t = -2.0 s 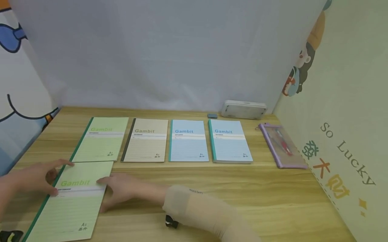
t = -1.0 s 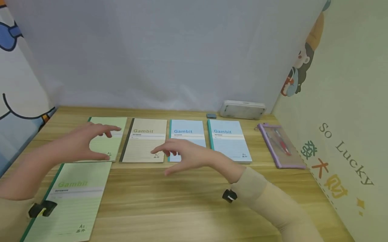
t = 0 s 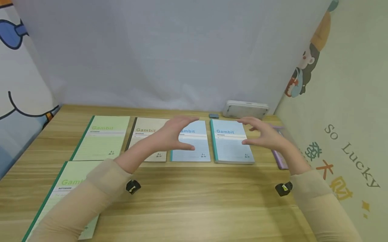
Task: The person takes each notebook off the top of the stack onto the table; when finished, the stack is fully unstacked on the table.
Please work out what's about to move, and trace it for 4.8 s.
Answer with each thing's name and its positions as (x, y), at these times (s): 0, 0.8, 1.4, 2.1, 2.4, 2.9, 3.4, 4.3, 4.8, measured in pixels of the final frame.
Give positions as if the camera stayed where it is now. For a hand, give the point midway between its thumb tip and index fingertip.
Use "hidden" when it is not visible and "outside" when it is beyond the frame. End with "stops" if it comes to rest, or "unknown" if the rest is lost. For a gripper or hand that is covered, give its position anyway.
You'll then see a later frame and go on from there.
light blue Gambit notebook: (232, 141) (232, 141) (232, 141) (232, 140) (233, 140) (226, 142) (230, 141) (232, 137) (230, 133)
left hand: (195, 133) (210, 137) (214, 138) (215, 139) (216, 139) (209, 137) (212, 136) (215, 134) (211, 126)
right hand: (235, 131) (239, 137) (235, 139) (236, 139) (236, 137) (236, 139) (237, 141) (240, 137) (238, 133)

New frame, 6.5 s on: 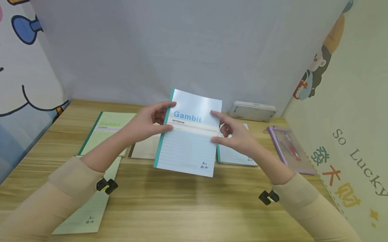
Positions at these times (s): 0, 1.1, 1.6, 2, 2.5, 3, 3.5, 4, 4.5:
light blue Gambit notebook: (190, 132) (155, 182) (144, 194) stops
left hand: (174, 116) (143, 164) (135, 175) (133, 176) (142, 160) (174, 141) (198, 136) (209, 133) (214, 137)
right hand: (208, 126) (172, 167) (162, 177) (160, 178) (175, 167) (211, 146) (234, 135) (242, 135) (244, 144)

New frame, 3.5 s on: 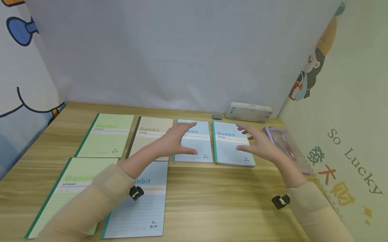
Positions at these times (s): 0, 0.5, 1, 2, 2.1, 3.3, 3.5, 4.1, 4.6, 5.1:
light blue Gambit notebook: (233, 143) (233, 143) (233, 143) (234, 142) (234, 142) (232, 141) (231, 141) (226, 141) (218, 147) (205, 169)
left hand: (195, 136) (206, 134) (211, 138) (215, 140) (215, 140) (214, 134) (213, 132) (209, 129) (200, 133) (187, 152)
right hand: (231, 135) (239, 136) (241, 144) (239, 144) (239, 144) (239, 135) (238, 134) (236, 132) (228, 137) (216, 153)

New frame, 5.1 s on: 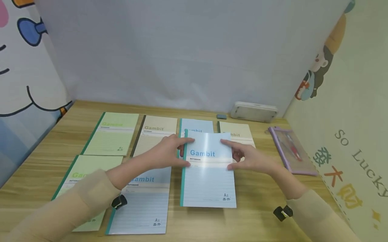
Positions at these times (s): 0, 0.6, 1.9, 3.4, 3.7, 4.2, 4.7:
light blue Gambit notebook: (209, 168) (200, 192) (197, 197) stops
left hand: (191, 151) (184, 173) (202, 147) unknown
right hand: (220, 153) (211, 175) (229, 146) unknown

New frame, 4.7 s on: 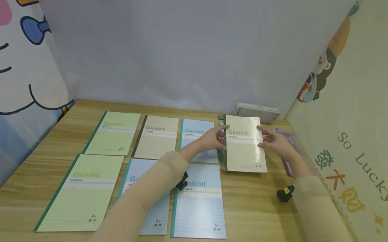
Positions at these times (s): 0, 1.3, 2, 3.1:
beige Gambit notebook: (244, 143) (256, 165) (254, 193) (252, 201)
left hand: (224, 135) (227, 154) (224, 179) (218, 188)
right hand: (252, 134) (265, 149) (262, 170) (255, 179)

